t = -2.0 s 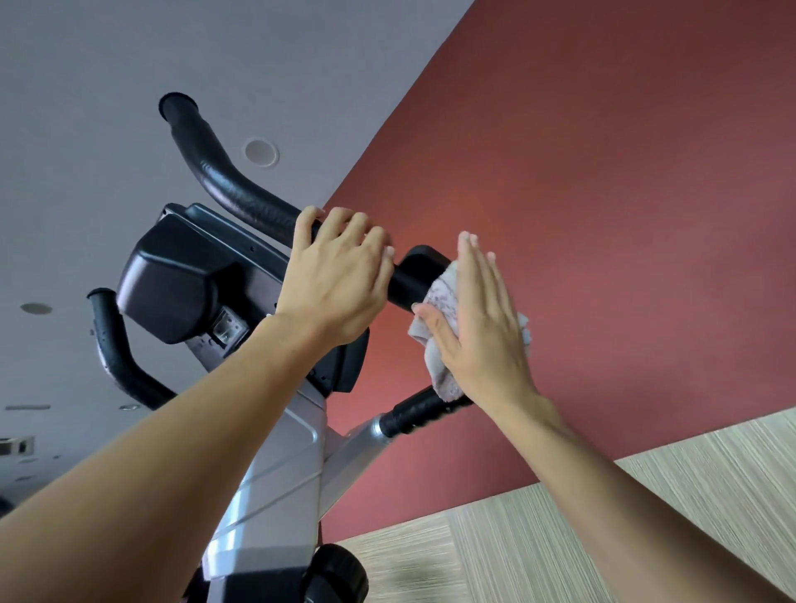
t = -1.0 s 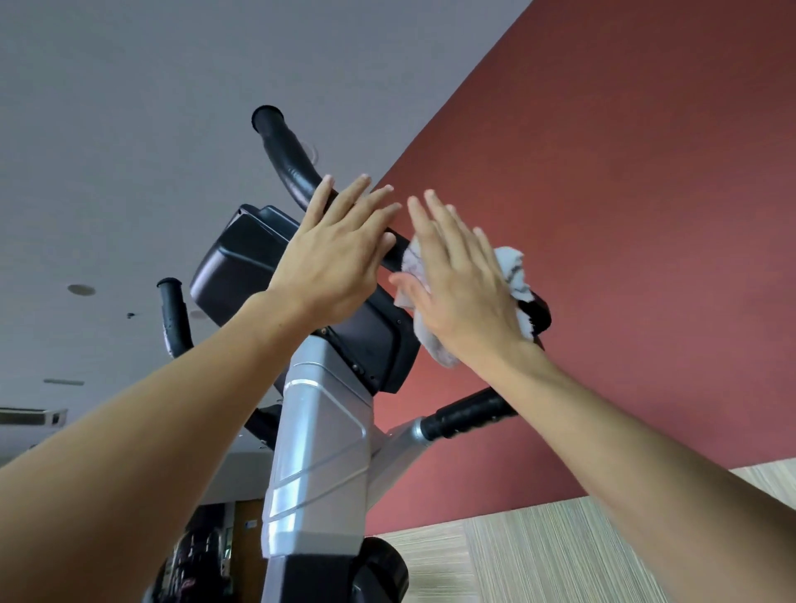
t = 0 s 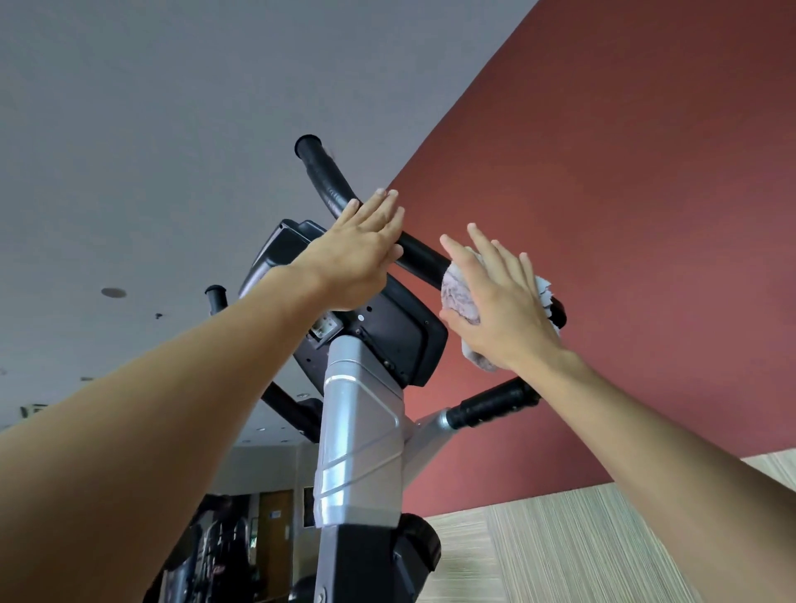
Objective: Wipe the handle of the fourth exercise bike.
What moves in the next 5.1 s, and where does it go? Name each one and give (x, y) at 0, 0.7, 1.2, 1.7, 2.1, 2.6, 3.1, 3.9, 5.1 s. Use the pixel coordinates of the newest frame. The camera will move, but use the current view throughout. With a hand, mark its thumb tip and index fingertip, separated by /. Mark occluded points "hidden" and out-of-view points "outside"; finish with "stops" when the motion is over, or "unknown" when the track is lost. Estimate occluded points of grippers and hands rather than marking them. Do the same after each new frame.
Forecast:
light grey cleaning cloth: (479, 305) (512, 272) (447, 185) (408, 211) (404, 219) (405, 216) (397, 213) (453, 237) (464, 262)
left hand: (393, 241)/(396, 200) (407, 209)/(379, 230) (409, 216)/(377, 234) (342, 186)/(336, 192) (337, 176)/(331, 182) (340, 170)/(334, 179) (334, 176)/(325, 192) (321, 153)/(314, 157) (356, 189)/(330, 176)
right hand: (444, 310)/(447, 236) (488, 283)/(482, 221) (424, 194)/(411, 174) (391, 194)/(362, 213) (380, 193)/(344, 204) (384, 189)/(348, 202) (376, 183)/(340, 194) (432, 213)/(384, 217) (446, 239)/(397, 225)

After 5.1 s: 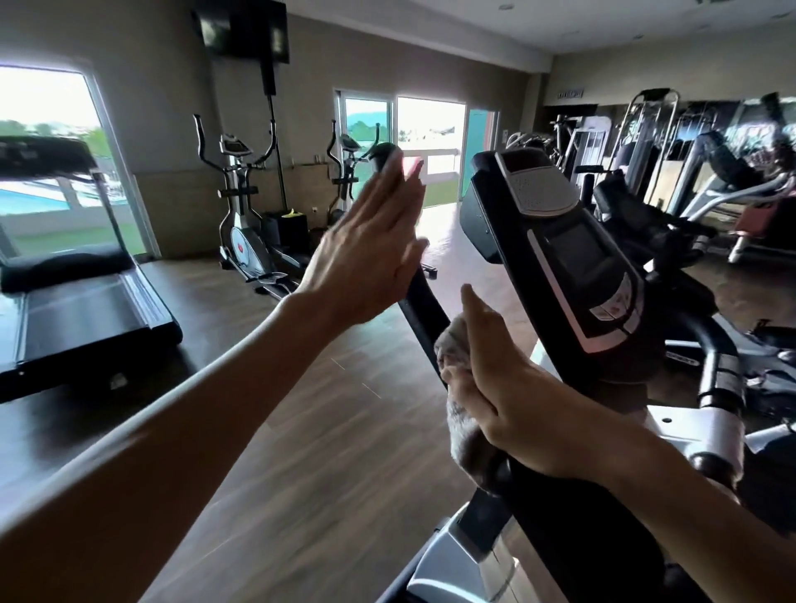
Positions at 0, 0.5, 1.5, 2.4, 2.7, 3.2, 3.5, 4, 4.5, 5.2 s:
light grey cleaning cloth: (464, 404) (460, 400) (559, 468) (514, 451) (568, 541) (552, 525) (504, 459) (521, 472) (544, 495) outside
left hand: (415, 233)/(419, 185) (421, 248)/(432, 228) (443, 288)/(441, 275) (440, 296)/(450, 281) (440, 296)/(445, 289) (456, 326)/(451, 301) (455, 323)/(445, 294) (461, 326)/(436, 283) (467, 324)/(434, 281) (465, 331)/(440, 289)
right hand: (442, 368)/(455, 287) (439, 364)/(468, 282) (551, 451)/(547, 353) (432, 492)/(432, 475) (506, 588)/(473, 553) (568, 508)/(580, 405) (509, 417)/(520, 341) (527, 441)/(531, 344) (545, 451)/(553, 354) (690, 589)/(699, 464)

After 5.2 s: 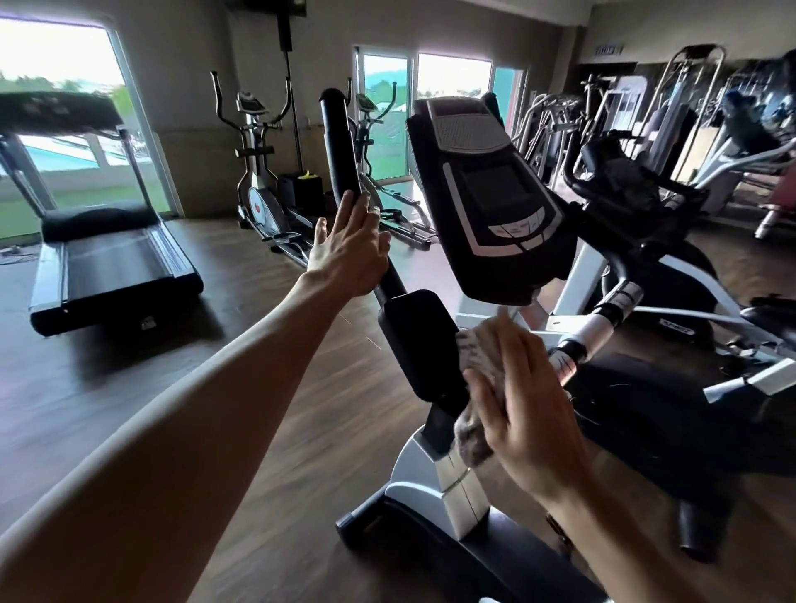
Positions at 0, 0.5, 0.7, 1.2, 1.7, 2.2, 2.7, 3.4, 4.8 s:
light grey cleaning cloth: (479, 385) (492, 425) (459, 405) (468, 414) (470, 413) (530, 400) (534, 381) (520, 405) (518, 413)
left hand: (383, 235)/(373, 207) (432, 277)/(417, 288) (430, 277)/(416, 289) (428, 278)/(412, 287) (429, 276)/(412, 281) (427, 276)/(411, 288) (433, 287)/(415, 296) (455, 308)/(418, 293) (462, 310)/(420, 290)
right hand: (472, 367)/(500, 305) (483, 453)/(496, 342) (441, 399)/(482, 338) (466, 421)/(476, 372) (464, 416)/(475, 383) (535, 389)/(523, 353) (546, 374)/(526, 344) (531, 405)/(507, 365) (495, 428)/(523, 374)

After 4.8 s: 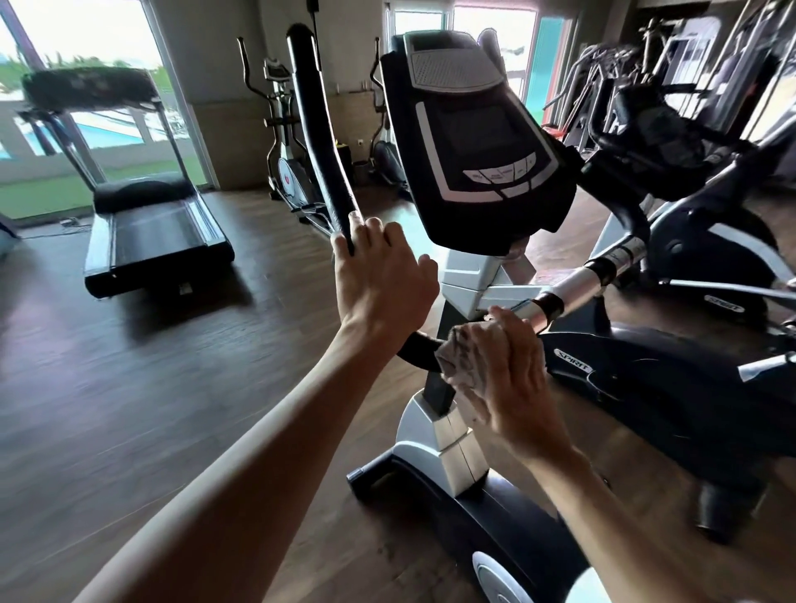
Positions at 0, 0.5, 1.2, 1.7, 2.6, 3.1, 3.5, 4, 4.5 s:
light grey cleaning cloth: (470, 358) (537, 312) (512, 309) (498, 323) (446, 367) (390, 459) (253, 389) (149, 279) (187, 235)
left hand: (421, 255)/(382, 235) (419, 257)/(380, 241) (425, 253)/(383, 237) (422, 255)/(385, 241) (412, 261)/(389, 206) (332, 361)/(330, 294) (166, 396)/(166, 384) (135, 293)/(131, 307) (162, 235)/(164, 245)
right hand: (449, 373)/(476, 319) (524, 303)/(532, 267) (506, 295)/(494, 271) (496, 299)/(483, 288) (443, 329)/(445, 315) (385, 423)/(374, 396) (234, 358)/(229, 349) (140, 252)/(133, 250) (178, 212)/(181, 214)

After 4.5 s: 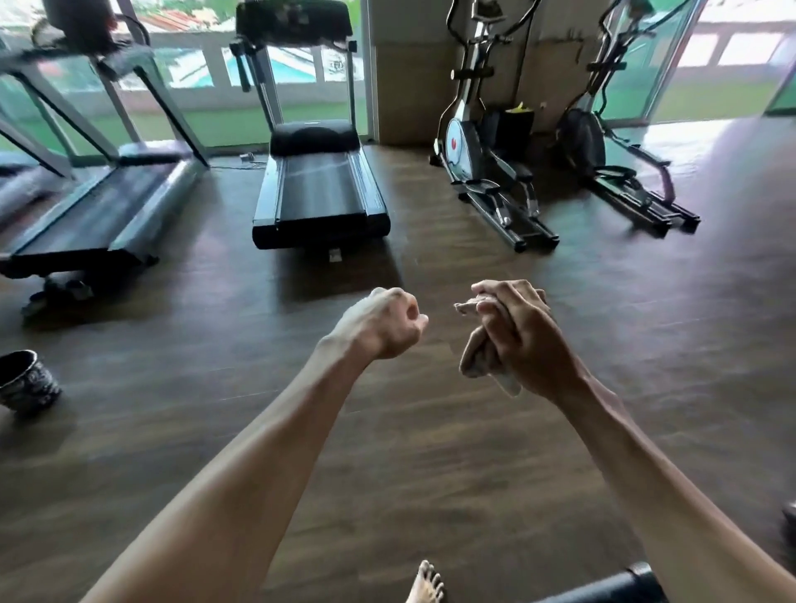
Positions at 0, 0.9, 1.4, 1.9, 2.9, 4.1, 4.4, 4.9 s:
light grey cleaning cloth: (485, 344) (691, 241) outside outside outside hidden hidden hidden
left hand: (423, 314)/(418, 327) (669, 230)/(660, 237) outside outside outside unknown
right hand: (485, 302)/(473, 289) (705, 212)/(700, 216) outside outside outside unknown

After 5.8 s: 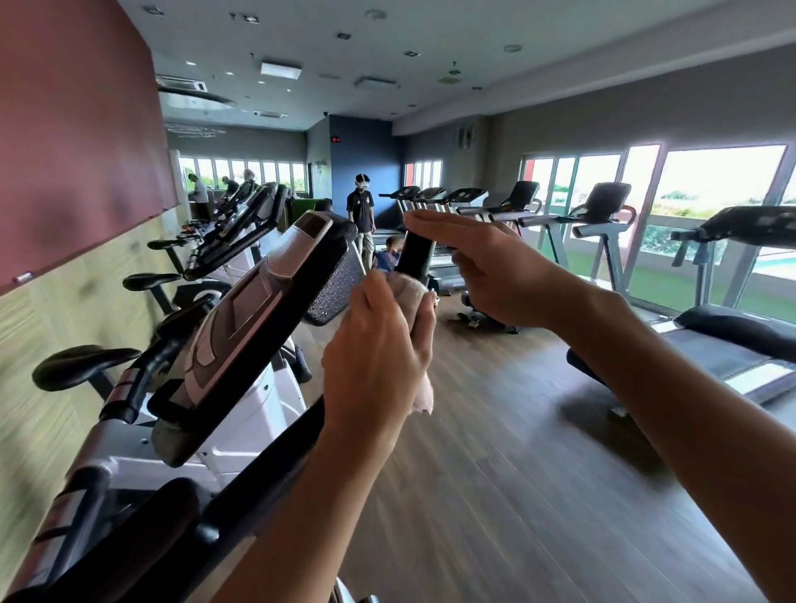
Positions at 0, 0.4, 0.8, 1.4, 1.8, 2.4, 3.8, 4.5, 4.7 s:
light grey cleaning cloth: (408, 311) (406, 306) (418, 287) (421, 276) (407, 332) (420, 310) (398, 280) (396, 259) (382, 309)
left hand: (428, 292)/(385, 290) (429, 289)/(386, 288) (447, 263)/(405, 242) (444, 251)/(392, 216) (433, 308)/(387, 279) (428, 269)/(382, 259) (390, 278)/(414, 247) (388, 257)/(419, 220) (360, 318)/(412, 283)
right hand: (475, 258)/(414, 211) (474, 247)/(414, 216) (455, 256)/(411, 216) (458, 260)/(414, 219) (454, 265)/(416, 222) (444, 254)/(412, 229) (412, 245)/(412, 229) (410, 244)/(413, 220) (410, 249)/(414, 222)

